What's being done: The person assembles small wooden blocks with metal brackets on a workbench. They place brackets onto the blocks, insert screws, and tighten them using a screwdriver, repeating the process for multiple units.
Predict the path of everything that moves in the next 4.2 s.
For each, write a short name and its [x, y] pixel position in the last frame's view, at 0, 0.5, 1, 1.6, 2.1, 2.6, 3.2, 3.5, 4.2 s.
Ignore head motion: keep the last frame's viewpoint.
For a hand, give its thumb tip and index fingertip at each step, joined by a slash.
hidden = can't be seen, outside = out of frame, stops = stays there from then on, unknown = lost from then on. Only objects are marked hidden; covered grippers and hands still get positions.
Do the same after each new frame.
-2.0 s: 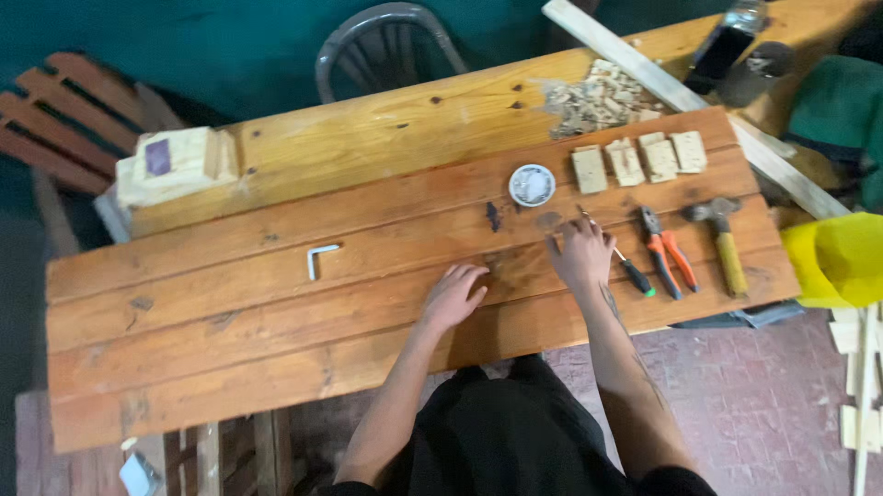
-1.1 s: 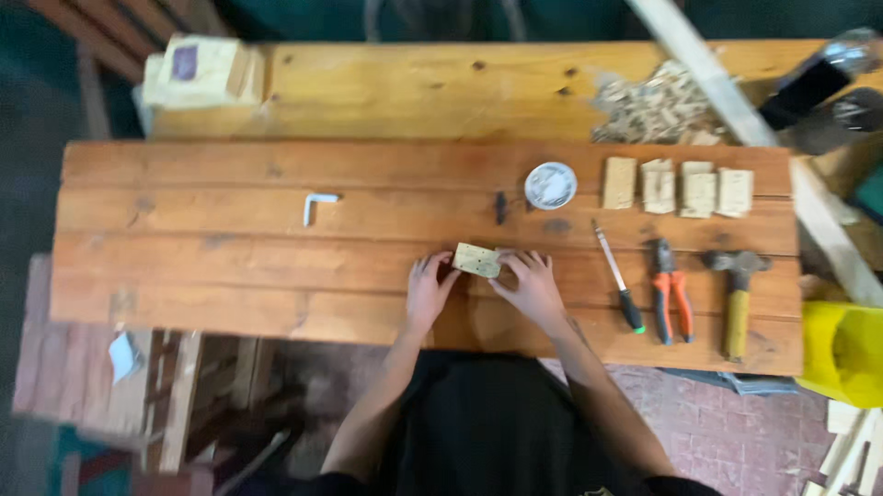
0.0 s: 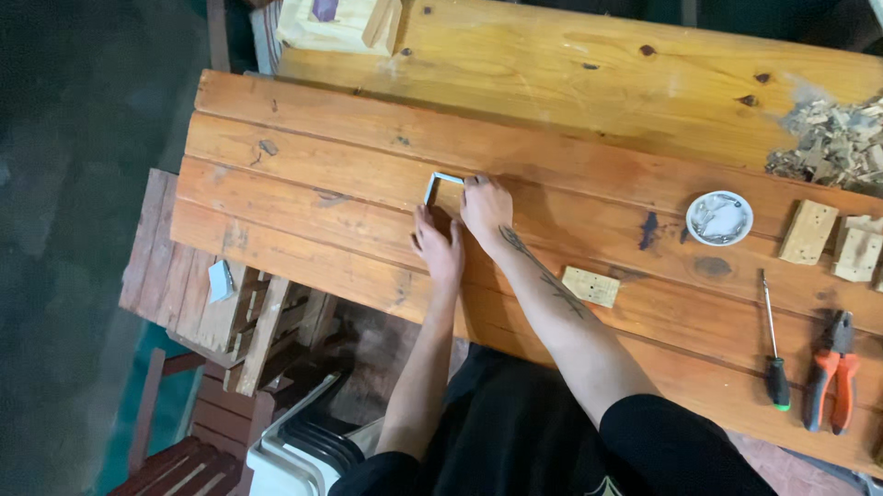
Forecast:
metal L-shaped bracket: [439, 179] [462, 214] [586, 285] [580, 282] [579, 278] [589, 277] [598, 278] stops
left hand: [456, 224]/[417, 208] [465, 238]/[435, 218] [579, 289]/[577, 275] [570, 287]/[567, 273] [572, 281]/[571, 266] [580, 278]/[578, 259] [588, 279]/[585, 266] [590, 300]/[573, 293] [597, 298]/[604, 287]
right hand: [466, 193]/[469, 190] [483, 209]/[486, 206] [599, 297]/[600, 284] [592, 289]/[594, 282] [595, 284]/[595, 279] [606, 285]/[607, 280] [615, 287]/[616, 280] [613, 286]/[616, 281] [640, 270]/[640, 260]

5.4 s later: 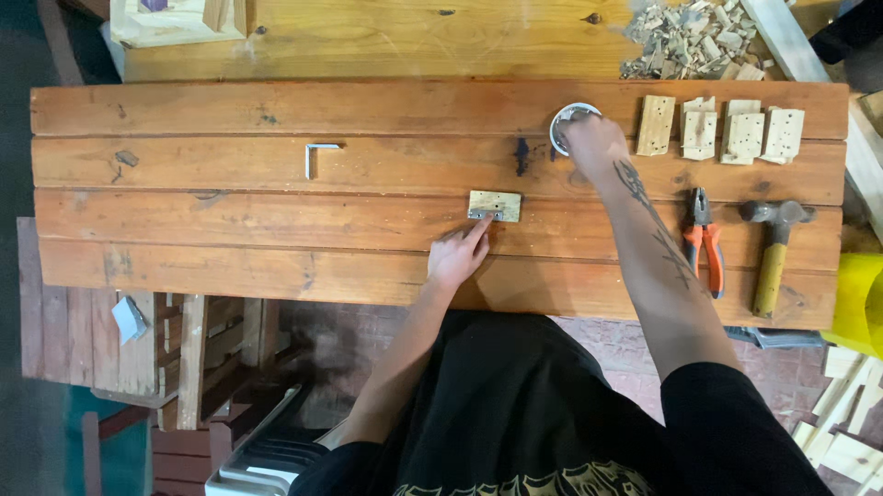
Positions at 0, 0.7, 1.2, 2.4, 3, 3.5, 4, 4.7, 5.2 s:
screwdriver with black and green handle: [649, 236] [649, 236] [649, 236] [642, 250] [573, 215] [533, 212] [531, 218] [503, 213] [503, 211]
left hand: [485, 235]/[494, 219] [485, 237]/[488, 223] [486, 230]/[488, 220] [495, 219]/[494, 212] stops
right hand: [565, 140]/[566, 146] [504, 218]/[497, 213] [498, 213]/[500, 211] [637, 265]/[648, 255] [558, 218]/[580, 204] [527, 211]/[543, 203] [526, 217]/[544, 210] [517, 221]/[519, 206] [508, 221]/[510, 206]

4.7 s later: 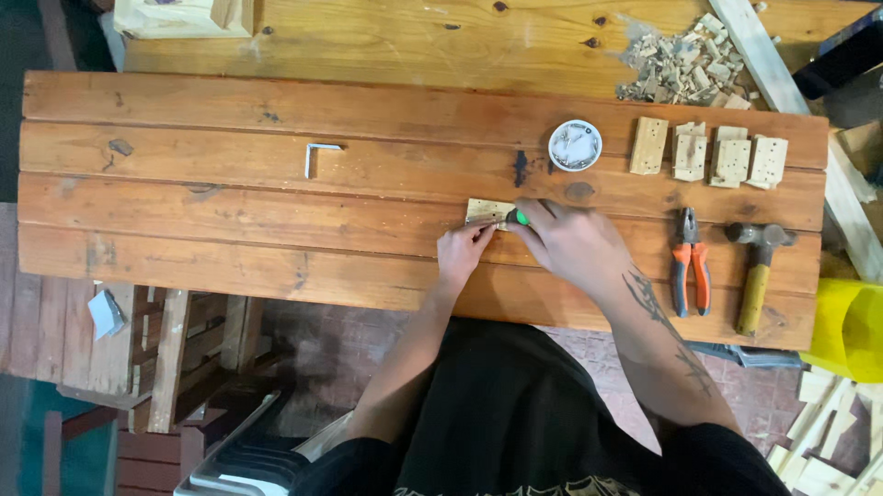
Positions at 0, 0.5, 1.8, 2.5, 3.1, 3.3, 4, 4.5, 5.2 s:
right hand: [523, 226]/[525, 211] [513, 226]/[516, 212] [520, 227]/[511, 222] [531, 234]/[529, 236] [538, 227]/[536, 231] [528, 222]/[529, 221] [504, 229]/[524, 234] [533, 225]/[527, 232] [552, 228]/[540, 236]

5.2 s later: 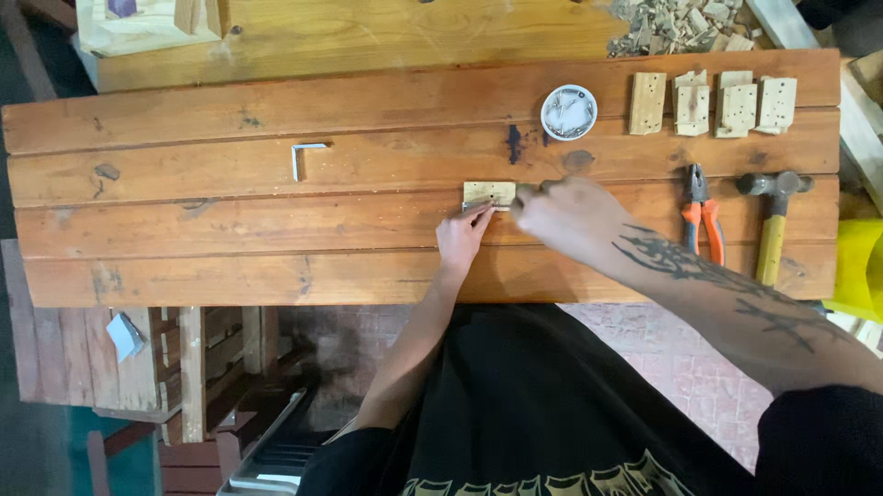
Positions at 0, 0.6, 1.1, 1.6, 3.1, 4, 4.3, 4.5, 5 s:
screwdriver with black and green handle: [516, 201] [506, 202] [507, 196] [511, 191] [581, 197] [583, 210] stops
left hand: [491, 211]/[490, 207] [490, 210]/[490, 208] [492, 211]/[490, 210] [491, 209]/[491, 207] [492, 208]/[489, 206] [505, 240]/[460, 175] [503, 240]/[471, 181] stops
right hand: [550, 205]/[539, 215] [534, 201]/[526, 210] [538, 204]/[528, 207] [543, 201]/[529, 207] [589, 176]/[602, 166] [502, 187]/[493, 185] [492, 190]/[489, 185] [492, 192]/[493, 182] [484, 195]/[481, 193]

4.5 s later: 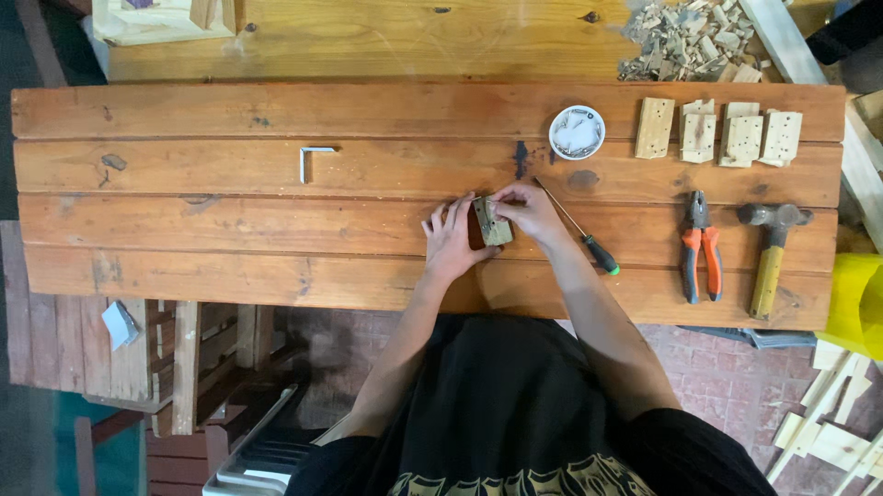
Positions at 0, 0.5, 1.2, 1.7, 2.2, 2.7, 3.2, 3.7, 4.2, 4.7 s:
small drilled wooden block: [494, 222] [494, 225] [491, 229] [513, 225] [512, 223] [510, 223] [511, 223] [511, 225] [508, 226] [504, 231]
screwdriver with black and green handle: [579, 230] [579, 230] [579, 230] [581, 237] [579, 210] [530, 211] [537, 210] [522, 205] [513, 208] [510, 206]
left hand: [499, 254]/[471, 193] [498, 255]/[473, 195] [475, 220]/[474, 210] [497, 216]/[497, 210] stops
right hand: [492, 207]/[493, 197] [484, 210]/[481, 206] [478, 211]/[484, 209] [578, 264]/[596, 238] [562, 213]/[592, 213] [519, 215]/[535, 200] [530, 212]/[553, 201] [532, 207]/[538, 190] [524, 216]/[518, 204] [524, 220]/[510, 204]

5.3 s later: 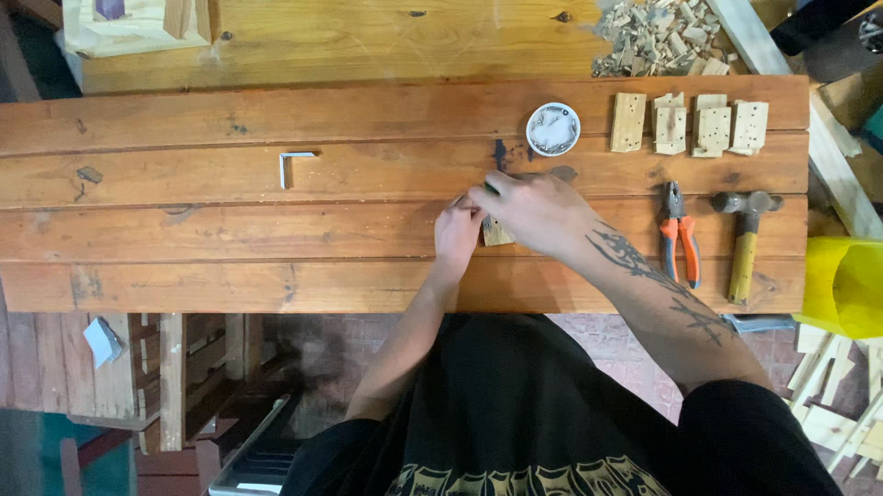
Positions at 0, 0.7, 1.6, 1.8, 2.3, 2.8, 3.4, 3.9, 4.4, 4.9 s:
small drilled wooden block: [495, 229] [497, 223] [492, 227] [498, 221] [494, 229] [495, 223] [488, 231] [496, 220] [495, 220] [474, 234]
metal L-shaped bracket: [485, 208] [487, 204] [487, 208] [487, 208] [486, 210] [484, 212] [488, 206] [492, 200] [494, 206] [477, 224]
screwdriver with black and green handle: [488, 189] [500, 184] hidden hidden hidden hidden hidden [610, 214] [593, 212] [586, 222]
small drilled wooden block: [628, 121] [628, 121] [628, 121] [628, 121] [628, 121] [628, 121] [628, 121] [628, 121] [628, 121] [627, 165]
left hand: [486, 208]/[479, 210] [483, 210]/[482, 208] [486, 209]/[483, 209] [485, 208]/[482, 207] [482, 212]/[480, 211] [486, 208]/[482, 208] [486, 211]/[484, 209] [487, 207]/[486, 202] [489, 213]/[487, 211] [470, 257]/[470, 223]
right hand: [508, 205]/[488, 195] [508, 205]/[505, 192] [509, 189]/[510, 197] [508, 188]/[504, 194] [515, 188]/[515, 209] [516, 188]/[510, 197] [494, 192]/[500, 199] [613, 224]/[626, 219] [595, 218]/[617, 224] [610, 169]/[637, 162]

